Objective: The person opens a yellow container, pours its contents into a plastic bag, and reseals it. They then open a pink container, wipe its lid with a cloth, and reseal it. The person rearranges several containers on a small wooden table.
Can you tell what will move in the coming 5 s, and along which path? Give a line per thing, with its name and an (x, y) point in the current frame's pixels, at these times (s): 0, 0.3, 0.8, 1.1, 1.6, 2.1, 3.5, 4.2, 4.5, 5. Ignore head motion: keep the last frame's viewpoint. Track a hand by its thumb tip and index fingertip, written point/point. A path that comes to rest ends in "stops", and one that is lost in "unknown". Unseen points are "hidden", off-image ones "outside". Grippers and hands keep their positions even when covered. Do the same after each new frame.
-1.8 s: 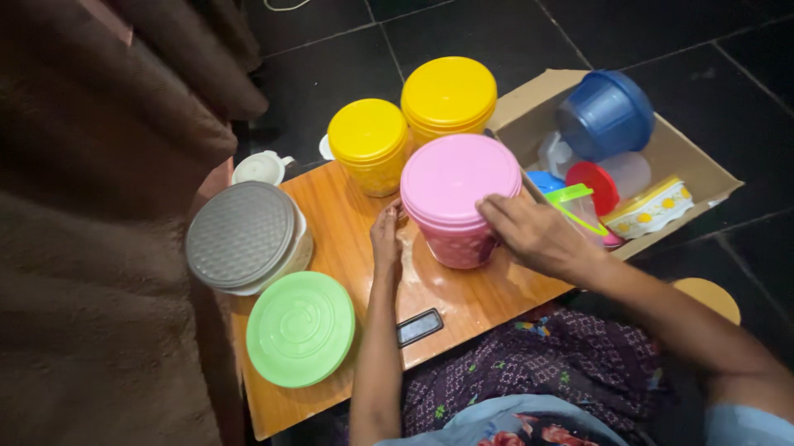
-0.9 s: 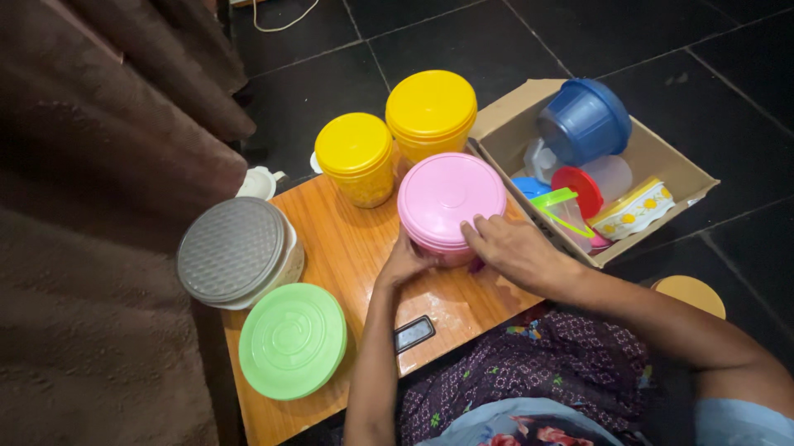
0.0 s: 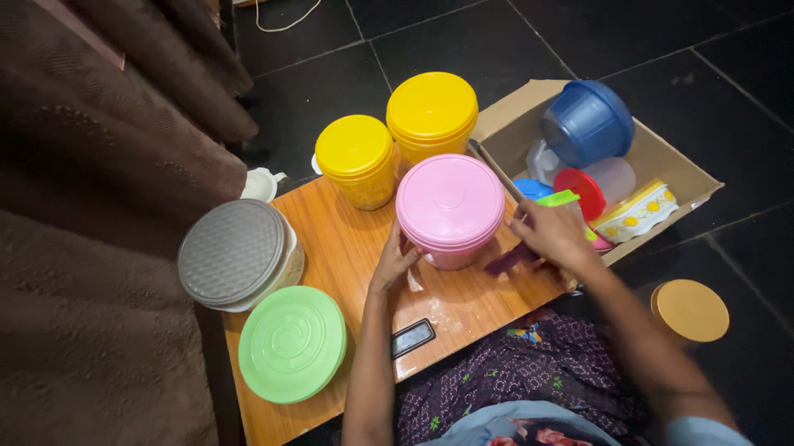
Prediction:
pink plastic container: (450, 250) (452, 250) (444, 249) (431, 248) (446, 253) (426, 258) (399, 266) (400, 272) stops
pink round lid: (450, 202) (451, 201) (450, 202) (446, 200) (446, 206) (455, 241) (445, 283) stops
maroon cloth: (515, 260) (507, 275) (519, 294) stops
left hand: (422, 251)/(410, 205) (419, 247)/(412, 208) (435, 262)/(402, 202) (444, 259)/(408, 207) (444, 264)/(404, 202) (444, 287)/(402, 212) (408, 235)/(409, 216) (407, 233)/(407, 217) (407, 233)/(408, 219) (413, 227)/(411, 220)
right hand: (510, 224)/(522, 219) (495, 245)/(497, 227) (460, 251)/(461, 205) (437, 256)/(432, 222) (448, 178)/(462, 157) (398, 173)/(422, 183) (430, 269)/(441, 253) (449, 274)/(428, 248) (459, 264)/(444, 242) (461, 265)/(449, 240)

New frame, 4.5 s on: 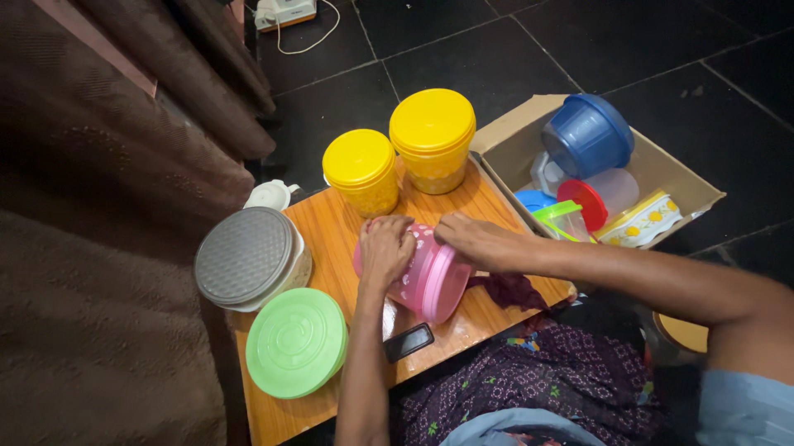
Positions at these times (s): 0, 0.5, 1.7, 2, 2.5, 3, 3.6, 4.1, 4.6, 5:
pink plastic container: (402, 269) (403, 272) (377, 251) (378, 249) (380, 250) (383, 253) (379, 245) (399, 271) (402, 275) (404, 276)
pink round lid: (447, 280) (446, 281) (429, 287) (432, 286) (436, 287) (430, 282) (423, 266) (387, 241) (381, 234) (384, 234)
left hand: (409, 234)/(411, 221) (416, 228)/(415, 222) (431, 202)/(419, 226) (432, 205)/(426, 215) (436, 198)/(435, 224) (431, 203)/(433, 224) (416, 292)/(366, 272) (354, 258)/(342, 247) (352, 258)/(333, 253) (351, 257)/(329, 246)
right hand: (459, 263)/(445, 242) (461, 264)/(449, 240) (441, 274)/(417, 248) (447, 276)/(417, 248) (441, 278)/(435, 272) (447, 277)/(436, 247) (432, 252)/(431, 216) (404, 204)/(407, 193) (474, 292)/(472, 252) (480, 294)/(475, 274)

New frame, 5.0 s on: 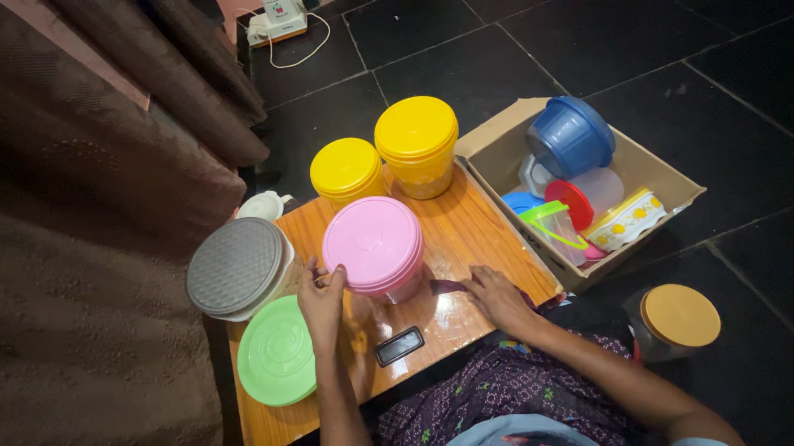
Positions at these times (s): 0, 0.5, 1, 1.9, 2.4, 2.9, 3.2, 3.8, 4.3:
pink plastic container: (393, 284) (390, 282) (369, 244) stops
pink round lid: (372, 243) (369, 238) (365, 226) (455, 213) (485, 238) (479, 250) stops
maroon cloth: (478, 291) (450, 256) (427, 239) hidden (529, 214) (481, 212) (494, 228) (488, 236) (480, 256)
left hand: (340, 266)/(317, 257) (338, 262)/(321, 250) (343, 260)/(318, 238) (410, 206)/(423, 200) (448, 221)/(459, 222) (438, 233)/(451, 227) (435, 233)/(449, 226) stops
right hand: (470, 299)/(464, 279) (441, 232)/(437, 220) (416, 235)/(418, 208) (460, 256)/(454, 224) (482, 232)/(484, 204) (467, 246)/(470, 222) (454, 235)/(446, 214) (449, 240)/(448, 218) (450, 269)/(447, 249)

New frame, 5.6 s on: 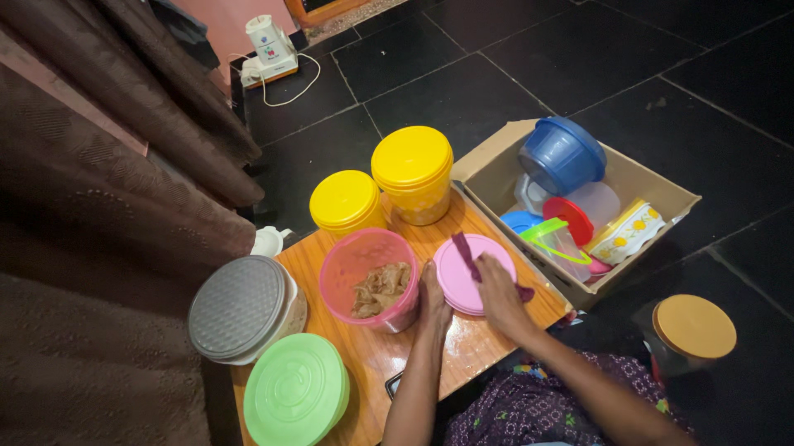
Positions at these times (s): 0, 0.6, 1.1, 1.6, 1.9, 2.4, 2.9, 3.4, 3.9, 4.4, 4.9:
pink round lid: (474, 273) (475, 270) (482, 272) (488, 268) (480, 274) (474, 257) (486, 252) (434, 198) (415, 198) (425, 198) (440, 192)
maroon cloth: (476, 263) (472, 252) (496, 254) (480, 222) (468, 233) (454, 249) (535, 227) (471, 161) (408, 182) (415, 225) (506, 180)
left hand: (430, 262)/(446, 254) (431, 261)/(445, 252) (435, 263)/(447, 254) (463, 280)/(468, 260) (460, 278)/(465, 260) (441, 271)/(455, 256) (462, 271)/(465, 252) (403, 195)/(409, 182) (382, 189)/(393, 177) (382, 190)/(394, 182) (373, 194)/(388, 177)
right hand: (478, 284)/(479, 260) (472, 268)/(473, 244) (455, 246)/(450, 236) (475, 228)/(480, 222) (458, 237)/(464, 227) (458, 271)/(450, 246) (516, 222)/(516, 203) (473, 197)/(471, 166) (419, 209)/(407, 180) (432, 250)/(411, 232) (484, 180)/(487, 170)

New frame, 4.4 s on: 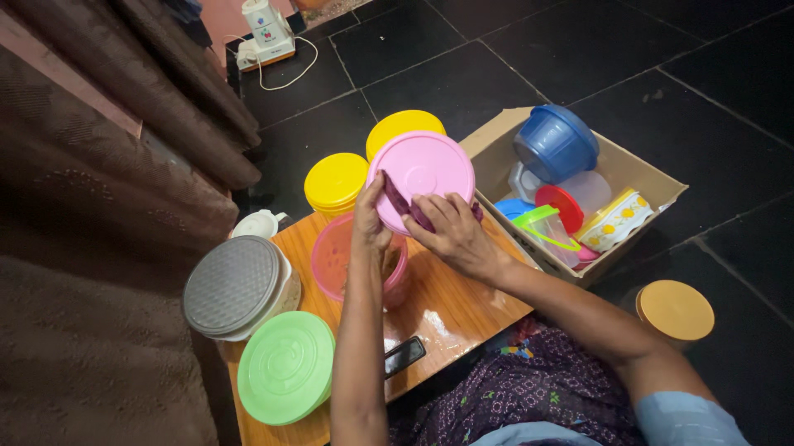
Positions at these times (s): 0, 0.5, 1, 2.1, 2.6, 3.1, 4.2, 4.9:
pink round lid: (422, 182) (438, 176) (426, 183) (422, 192) (440, 204) (421, 186) (452, 208) (439, 208)
maroon cloth: (412, 208) (505, 165) (459, 131) (426, 189) (405, 216) (420, 203) (437, 216) (530, 155)
left hand: (379, 173)/(391, 165) (370, 177)/(385, 160) (389, 177)/(387, 152) (375, 170)/(383, 156) (390, 175)/(404, 160) (372, 168)/(380, 148) (401, 178)/(420, 166) (408, 190)/(406, 182)
right hand: (428, 234)/(407, 215) (482, 163)/(486, 154) (481, 137)/(482, 134) (442, 222)/(436, 207) (408, 219)/(395, 202) (431, 226)/(419, 207) (447, 258)/(446, 235) (536, 120)/(530, 134)

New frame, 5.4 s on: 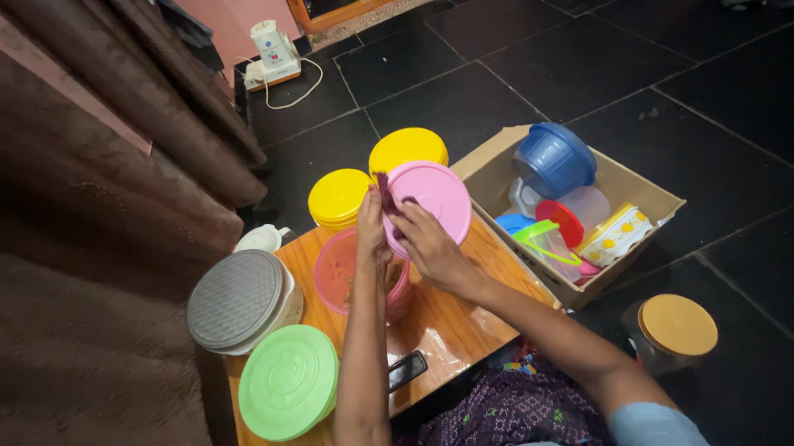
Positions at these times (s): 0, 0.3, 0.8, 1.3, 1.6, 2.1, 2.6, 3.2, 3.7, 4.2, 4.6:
pink round lid: (426, 208) (417, 210) (420, 210) (426, 219) (424, 216) (439, 219) (434, 235) (411, 202) (411, 209) stops
maroon cloth: (391, 201) (406, 167) (373, 193) (457, 230) (458, 234) (487, 206) (455, 216) (487, 185) (403, 180) (400, 192) (390, 194)
left hand: (372, 192)/(385, 189) (363, 194)/(379, 184) (369, 200)/(379, 187) (380, 195)/(397, 190) (379, 192)/(391, 191) (409, 210)/(409, 199) (417, 226)/(423, 214) (378, 199)/(380, 184) (378, 192)/(380, 189) (374, 181)/(380, 186) (376, 191)/(383, 191)
right hand: (402, 241)/(395, 216) (414, 202)/(410, 181) (379, 229)/(372, 208) (429, 172)/(428, 163) (428, 176)/(427, 166) (480, 183)/(467, 169) (440, 195)/(433, 186) (493, 165)/(496, 152) (401, 215)/(400, 186) (415, 231)/(402, 207) (408, 227)/(397, 209)

